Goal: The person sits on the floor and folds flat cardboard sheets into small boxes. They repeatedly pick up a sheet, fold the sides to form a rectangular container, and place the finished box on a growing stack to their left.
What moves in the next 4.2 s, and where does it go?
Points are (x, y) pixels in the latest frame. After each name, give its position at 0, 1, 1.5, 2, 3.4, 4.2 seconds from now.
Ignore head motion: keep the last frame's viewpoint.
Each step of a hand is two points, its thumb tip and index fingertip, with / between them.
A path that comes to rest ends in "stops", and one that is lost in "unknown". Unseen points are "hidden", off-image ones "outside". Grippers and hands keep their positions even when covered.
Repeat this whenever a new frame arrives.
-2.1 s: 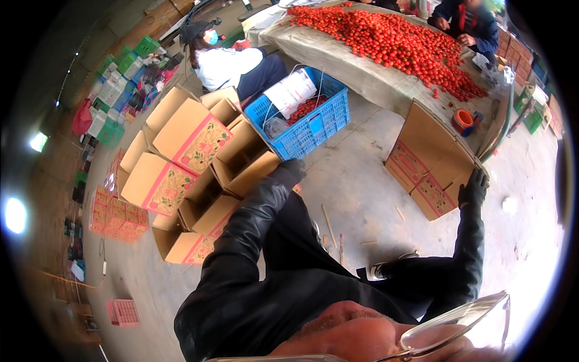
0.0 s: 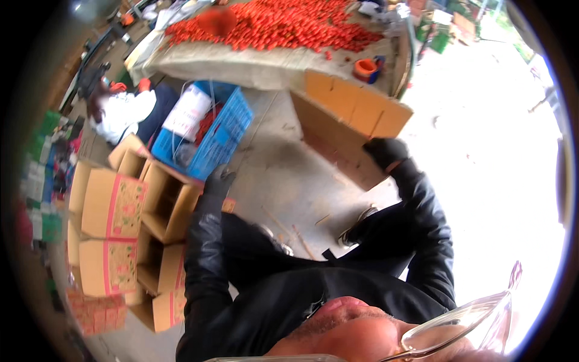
brown cardboard box with pink floral print: (339, 140) (272, 174) (297, 185) (279, 191) (295, 197) (293, 201)
left hand: (234, 178)/(230, 168) (250, 150)/(240, 135) (245, 162)/(239, 147) (247, 158)/(243, 148) (255, 171)/(256, 164) (272, 207)/(271, 168)
right hand: (367, 151)/(370, 151) (303, 220)/(310, 202) (336, 190)/(341, 188) (312, 211)/(318, 209) (288, 212)/(299, 208) (288, 231)/(287, 220)

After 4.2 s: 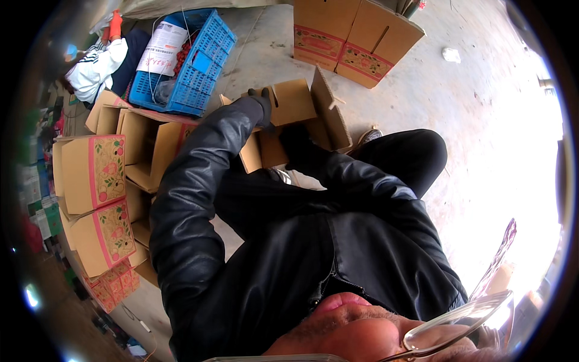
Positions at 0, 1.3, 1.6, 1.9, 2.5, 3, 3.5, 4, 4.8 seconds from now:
brown cardboard box with pink floral print: (289, 122) (290, 121) (294, 119) (291, 124) (293, 119) (304, 115) (309, 112) (302, 113) (296, 114)
left hand: (267, 131)/(263, 88) (268, 118)/(265, 107) (272, 118)/(270, 114) (272, 122)/(269, 119) (222, 98)/(219, 94) (260, 107)/(266, 99) (286, 120)/(273, 116) (279, 115)/(274, 112) (279, 113)/(273, 105)
right hand: (286, 156)/(285, 144) (281, 150)/(285, 135) (282, 143)/(285, 127) (280, 133)/(279, 114) (284, 142)/(284, 125) (257, 128)/(261, 110) (293, 124)/(297, 117) (324, 94)/(342, 66) (332, 105)/(331, 77)

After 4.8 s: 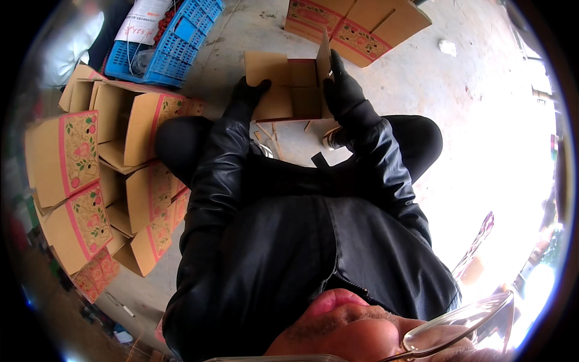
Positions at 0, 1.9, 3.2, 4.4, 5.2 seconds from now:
brown cardboard box with pink floral print: (289, 86) (287, 84) (295, 84) (302, 113) (307, 114)
left hand: (270, 84)/(263, 75) (287, 87)/(273, 69) (246, 90)/(246, 100) (270, 114)/(262, 116) (276, 117)/(268, 120)
right hand: (331, 80)/(333, 51) (294, 100)/(305, 66) (337, 136)/(335, 128) (296, 123)/(302, 119) (299, 125)/(304, 122)

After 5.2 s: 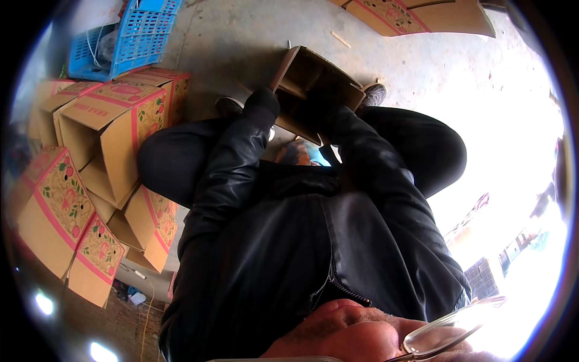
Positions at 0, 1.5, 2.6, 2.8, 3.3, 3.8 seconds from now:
brown cardboard box with pink floral print: (315, 93) (315, 91) (15, 184) (29, 197) (47, 164) (47, 180)
right hand: (305, 103)/(310, 98) (307, 99)/(310, 93) (452, 46)/(448, 39) (437, 45)/(432, 40) (438, 61)/(433, 62) (458, 31)/(489, 23)

